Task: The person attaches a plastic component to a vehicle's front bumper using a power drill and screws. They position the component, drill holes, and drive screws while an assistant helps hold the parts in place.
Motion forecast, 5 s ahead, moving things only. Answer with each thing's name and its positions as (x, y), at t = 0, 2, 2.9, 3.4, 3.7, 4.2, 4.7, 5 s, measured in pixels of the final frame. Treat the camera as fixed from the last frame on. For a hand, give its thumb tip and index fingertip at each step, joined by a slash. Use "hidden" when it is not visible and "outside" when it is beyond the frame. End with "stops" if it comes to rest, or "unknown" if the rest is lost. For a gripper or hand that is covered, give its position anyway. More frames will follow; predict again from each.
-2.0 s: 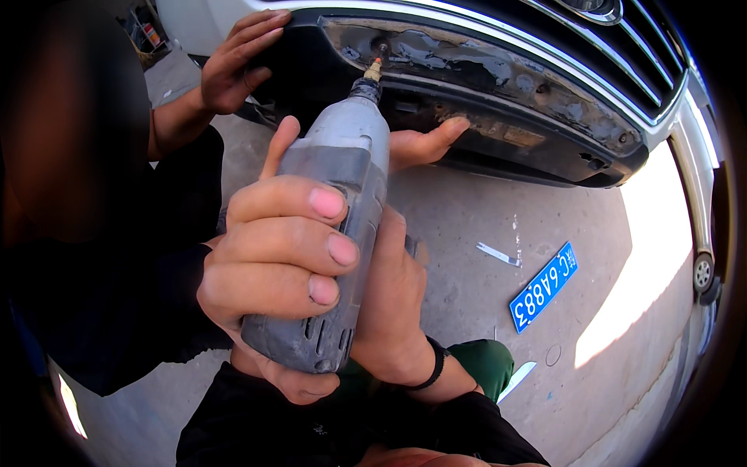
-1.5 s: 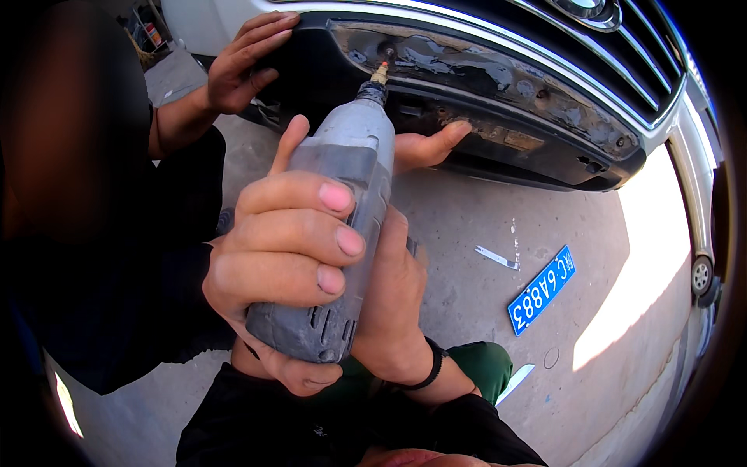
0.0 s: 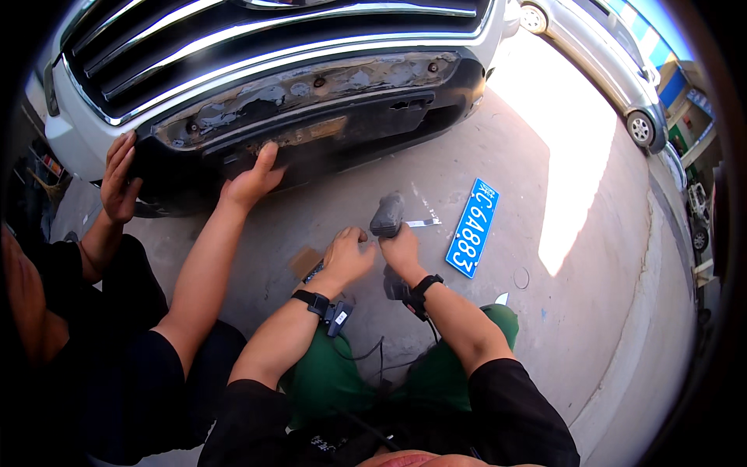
gray cordless power drill: (389, 219) (356, 259) (384, 266) (381, 263) stops
long silver screw: hidden hidden hidden (334, 258) (341, 240) (355, 223) (361, 208) (365, 198)
left hand: (371, 243)/(362, 237) (313, 207)/(311, 212) (320, 283)/(322, 278) (334, 248)/(335, 253) (339, 231)/(341, 234) (351, 215)/(351, 219) (362, 197)/(365, 199) (351, 180)/(355, 187)
right hand: (384, 236)/(395, 229) (391, 208)/(398, 206) (408, 277)/(406, 268) (393, 277)/(396, 262) (376, 254)/(383, 240) (355, 227)/(357, 233) (375, 208)/(371, 213) (388, 267)/(393, 249)

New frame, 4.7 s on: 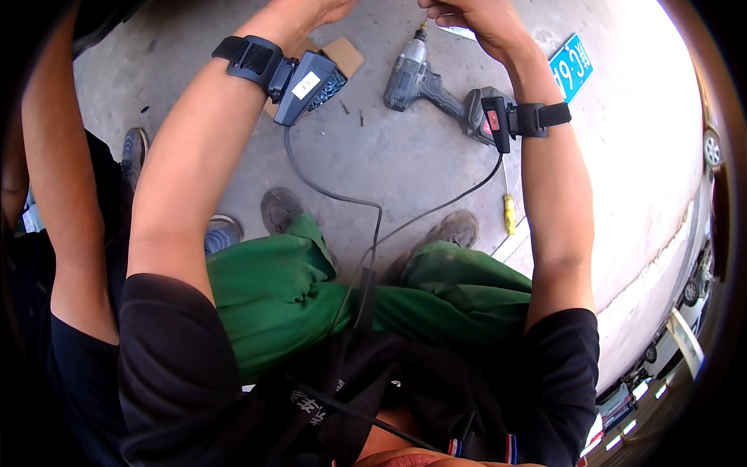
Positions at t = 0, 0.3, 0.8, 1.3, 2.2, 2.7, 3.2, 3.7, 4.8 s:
gray cordless power drill: (418, 84) (411, 77) (443, 63) (565, 65) (562, 78) (572, 92) (614, 154) (679, 206) (699, 225)
right hand: outside (426, 85)/(440, 61) (439, 81)/(450, 61) (497, 89)/(497, 43) (486, 124)/(484, 94) (496, 107)/(511, 62) (530, 158)/(551, 106) (557, 190)/(603, 100) (616, 235)/(631, 157)

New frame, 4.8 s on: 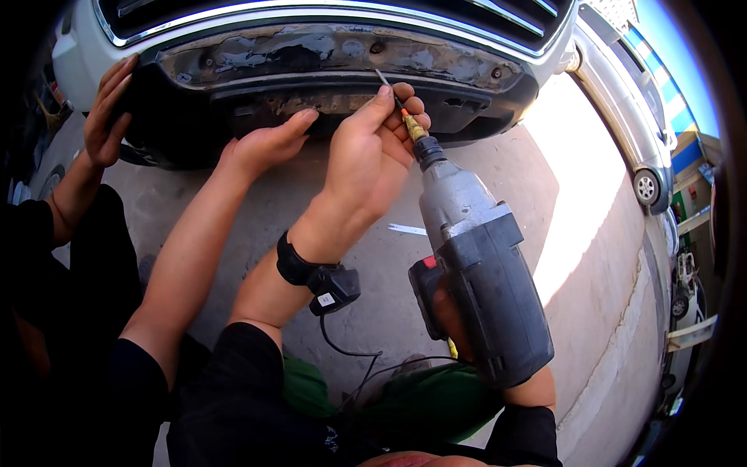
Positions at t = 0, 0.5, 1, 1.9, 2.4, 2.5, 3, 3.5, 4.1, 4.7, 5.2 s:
gray cordless power drill: (481, 274) (458, 289) (465, 289) (487, 274) (485, 273) (484, 256) (528, 280) (534, 297) (525, 284) (518, 273) (520, 276)
long silver screw: (383, 78) (380, 82) (383, 79) (385, 74) (382, 76) (378, 64) hidden hidden hidden (307, 188) (408, 110)
left hand: (381, 87)/(404, 90) (376, 89)/(400, 94) (383, 87)/(403, 96) (445, 111)/(480, 127) (451, 109)/(473, 135) (441, 108)/(463, 130) (420, 173)/(431, 190) (280, 206)/(276, 204) (230, 252)/(230, 256) (311, 197)/(306, 200) (404, 104)/(421, 115)
right hand: (442, 293)/(442, 273) (417, 299)/(420, 267) (416, 306)/(423, 271) (430, 304)/(461, 262) (422, 294)/(457, 254) (417, 286)/(449, 246) (479, 296)/(488, 260) (491, 307)/(508, 272) (487, 300)/(495, 268) (478, 300)/(482, 263) (472, 309)/(475, 279)

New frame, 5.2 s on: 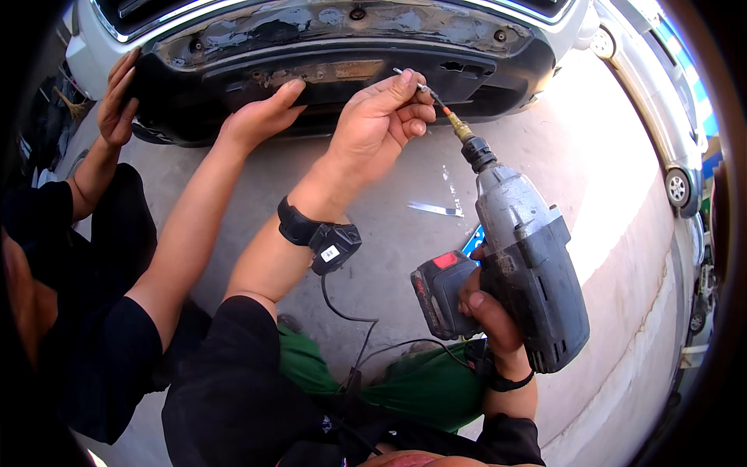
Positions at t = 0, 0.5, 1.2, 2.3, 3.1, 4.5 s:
gray cordless power drill: (528, 266) (522, 264) (522, 236) (533, 221) (514, 208) (492, 221)
long silver screw: (409, 78) (416, 83) (382, 41) (355, 34) hidden hidden
left hand: (400, 71)/(421, 82) (403, 69)/(423, 88) (380, 46)/(412, 52) (415, 58)/(521, 75) (437, 49)/(516, 74) (442, 75)/(500, 93)
right hand: (470, 297)/(478, 265) (463, 296)/(472, 264) (459, 276)/(482, 221) (470, 284)/(511, 225) unknown

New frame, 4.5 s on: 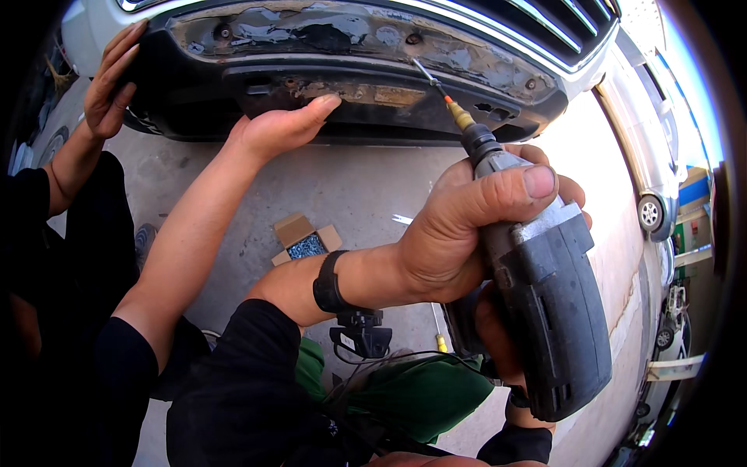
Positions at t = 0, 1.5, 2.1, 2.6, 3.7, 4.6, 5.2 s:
gray cordless power drill: (543, 286) (519, 267) (550, 260) (543, 269) (550, 251) (561, 254) (544, 239)
left hand: (537, 166)/(556, 172) (499, 152)/(534, 148) (520, 135)/(547, 137) (492, 128)/(531, 123) (486, 98)/(531, 111) (493, 96)/(532, 116) (489, 95)/(526, 119)

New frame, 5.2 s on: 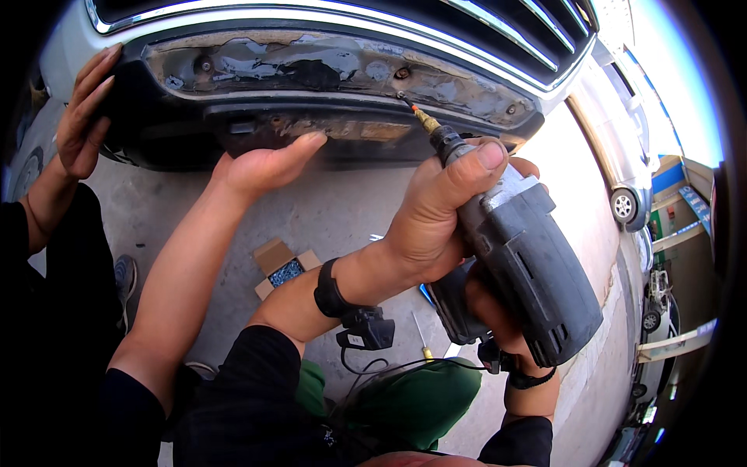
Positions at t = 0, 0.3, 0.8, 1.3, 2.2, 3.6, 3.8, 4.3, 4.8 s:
gray cordless power drill: (525, 255) (525, 254) (516, 272) (430, 249) (353, 279) (363, 293) stops
left hand: (484, 142)/(512, 155) (482, 143)/(510, 156) (495, 168)/(520, 177) (411, 190)/(411, 202) (329, 174)/(336, 171) (276, 146)/(280, 141) (243, 142)/(244, 131) (243, 146)/(237, 109) (262, 148)/(257, 142)
right hand: (471, 303)/(494, 251) (471, 297)/(490, 251) (460, 306)/(471, 268) (415, 262)/(424, 255) (356, 276)/(365, 267) (407, 139)/(410, 113) (406, 137)/(414, 111) (405, 133)/(411, 111) (419, 135)/(427, 106)

